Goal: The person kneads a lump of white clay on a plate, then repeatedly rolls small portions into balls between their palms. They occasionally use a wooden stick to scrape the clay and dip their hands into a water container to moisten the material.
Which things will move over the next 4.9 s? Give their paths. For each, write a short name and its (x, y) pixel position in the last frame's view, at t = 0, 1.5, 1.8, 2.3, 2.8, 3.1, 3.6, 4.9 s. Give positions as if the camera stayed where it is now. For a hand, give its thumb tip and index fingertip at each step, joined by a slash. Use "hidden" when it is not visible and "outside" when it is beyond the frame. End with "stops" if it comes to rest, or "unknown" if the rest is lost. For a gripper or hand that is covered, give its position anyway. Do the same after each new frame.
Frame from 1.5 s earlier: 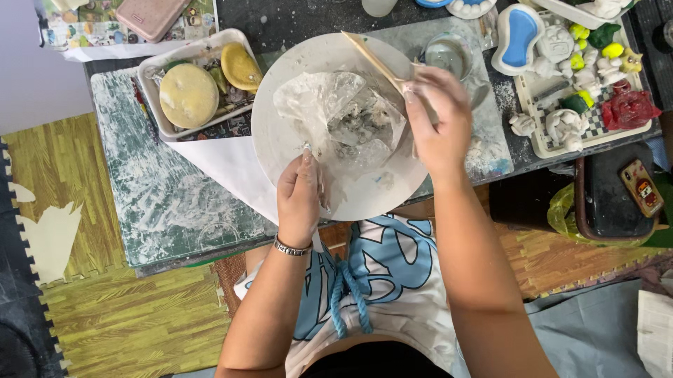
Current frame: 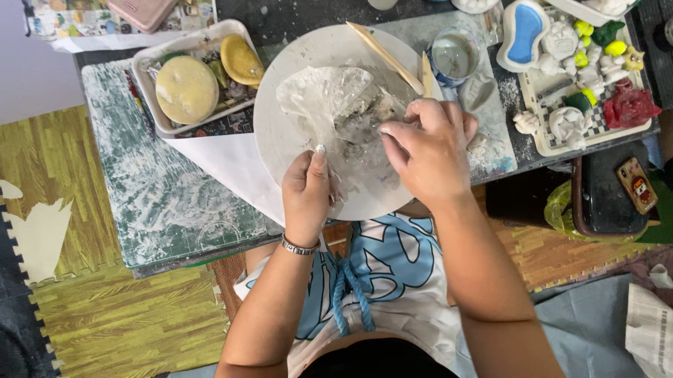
small ball of clay: hidden hidden (310, 162) (316, 161) (316, 160) (324, 167) (319, 165) (325, 178)
left hand: (321, 155)/(329, 174) (326, 152)/(332, 162) (329, 151)/(328, 157) (334, 155)/(334, 159) (330, 155)/(333, 157) (311, 149)/(330, 157) (296, 154)/(329, 155) (308, 157)/(342, 154)
right hand: (386, 143)/(383, 131) (370, 139)/(371, 133) (371, 142)/(374, 128) (363, 152)/(366, 134) (362, 146)/(370, 137) (368, 141)/(373, 132) (370, 136)/(371, 131) (332, 175)/(326, 168)

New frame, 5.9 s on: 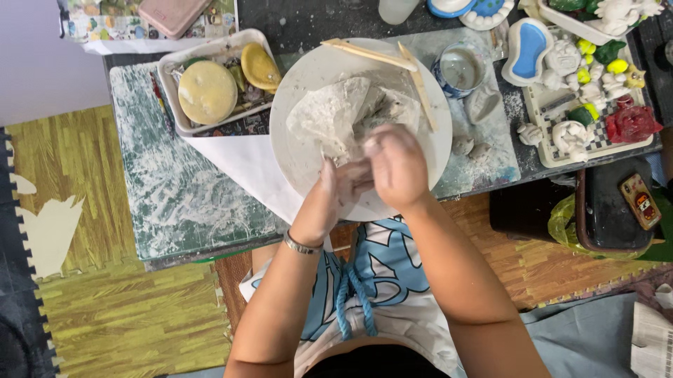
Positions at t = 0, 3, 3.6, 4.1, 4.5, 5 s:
left hand: (324, 155)/(381, 160) (334, 188)/(356, 160) (305, 165)/(314, 123) (356, 237)/(360, 168) (365, 202)/(369, 157) (314, 187)/(334, 128)
right hand: (369, 142)/(367, 146) outside (353, 137)/(349, 102) (364, 303)/(364, 214) (369, 181)/(357, 128) (355, 238)/(339, 169)

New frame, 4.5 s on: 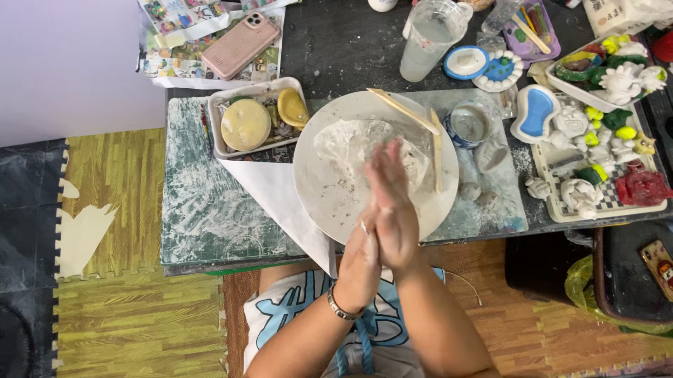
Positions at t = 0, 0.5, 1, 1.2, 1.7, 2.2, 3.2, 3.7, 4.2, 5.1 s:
small ball of clay: hidden hidden hidden hidden hidden hidden (332, 226) (335, 224) (346, 229) (343, 226)
left hand: (369, 224)/(378, 187) (326, 202)/(348, 158) (347, 243)/(380, 196) (321, 228)/(349, 181) (326, 232)/(359, 196) (318, 228)/(364, 193) (291, 202)/(328, 187) (296, 198)/(332, 186) (310, 193)/(349, 170) (328, 184)/(328, 157)
right hand: (374, 203)/(368, 159) (357, 251)/(349, 190) (376, 252)/(366, 205) (359, 278)/(356, 229) (346, 266)/(325, 222) (331, 316)/(327, 249) (374, 200)/(380, 176) (376, 190)/(377, 174) (348, 219)/(346, 203) (328, 254)/(350, 185)

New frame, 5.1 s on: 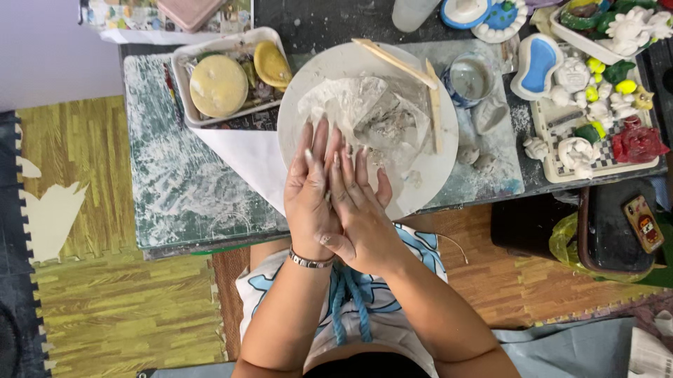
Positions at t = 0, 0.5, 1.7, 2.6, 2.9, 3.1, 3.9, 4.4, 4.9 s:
small ball of clay: (333, 203) (331, 202) (340, 237) hidden hidden hidden (394, 192) (385, 169) (421, 167)
left hand: (313, 159)/(311, 126) (303, 171)/(319, 141) (298, 198)/(328, 158) (331, 202)/(316, 144) (354, 167)/(314, 125) (398, 165)/(332, 120) (364, 185)/(346, 148) (328, 162)/(341, 132) (368, 223)/(364, 192)
right hand: (318, 238)/(338, 158) (325, 231)/(338, 166) (336, 244)/(326, 222) (370, 219)/(342, 196) (388, 180)/(365, 179) (398, 166)/(375, 167) (404, 156)/(399, 175) (389, 127)/(389, 141) (444, 137)/(428, 138)

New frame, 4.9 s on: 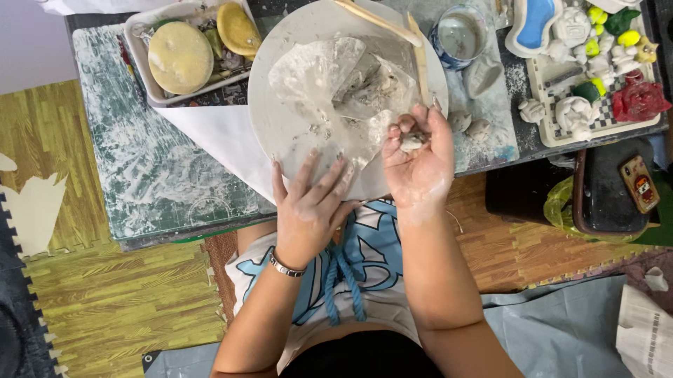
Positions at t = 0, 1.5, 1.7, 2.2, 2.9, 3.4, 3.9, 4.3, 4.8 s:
left hand: (357, 203)/(351, 171) (392, 215)/(375, 164) (396, 224)/(377, 175) (313, 181)/(292, 121) (277, 190)/(310, 116) (317, 223)/(323, 149) (301, 248)/(300, 144) (294, 223)/(322, 165) (350, 319)/(360, 226)
right hand: (437, 106)/(419, 108) (396, 137)/(369, 143) (402, 131)/(381, 148) (387, 152)/(367, 146) (335, 213)/(324, 145) (320, 243)/(326, 163) (351, 256)/(367, 172) (308, 295)/(300, 237) (372, 358)/(369, 303)

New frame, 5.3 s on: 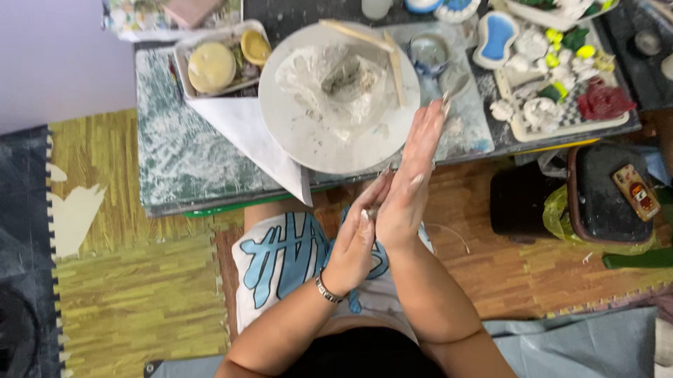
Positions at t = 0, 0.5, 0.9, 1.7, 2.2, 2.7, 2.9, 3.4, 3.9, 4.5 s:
left hand: (368, 217)/(382, 178) (371, 210)/(380, 190) (363, 205)/(382, 188) (359, 197)/(375, 180) (356, 203)/(364, 164) (313, 226)/(310, 140) (321, 212)/(319, 151) (335, 186)/(322, 150) (304, 195)/(347, 173) (302, 222)/(345, 166)
right hand: (417, 177)/(440, 118) (436, 156)/(450, 112) (438, 138)/(435, 101) (422, 144)/(402, 110) (376, 178)/(377, 123) (347, 207)/(338, 147) (328, 213)/(329, 146) (312, 244)/(304, 185) (323, 217)/(331, 162) (348, 229)/(355, 156)

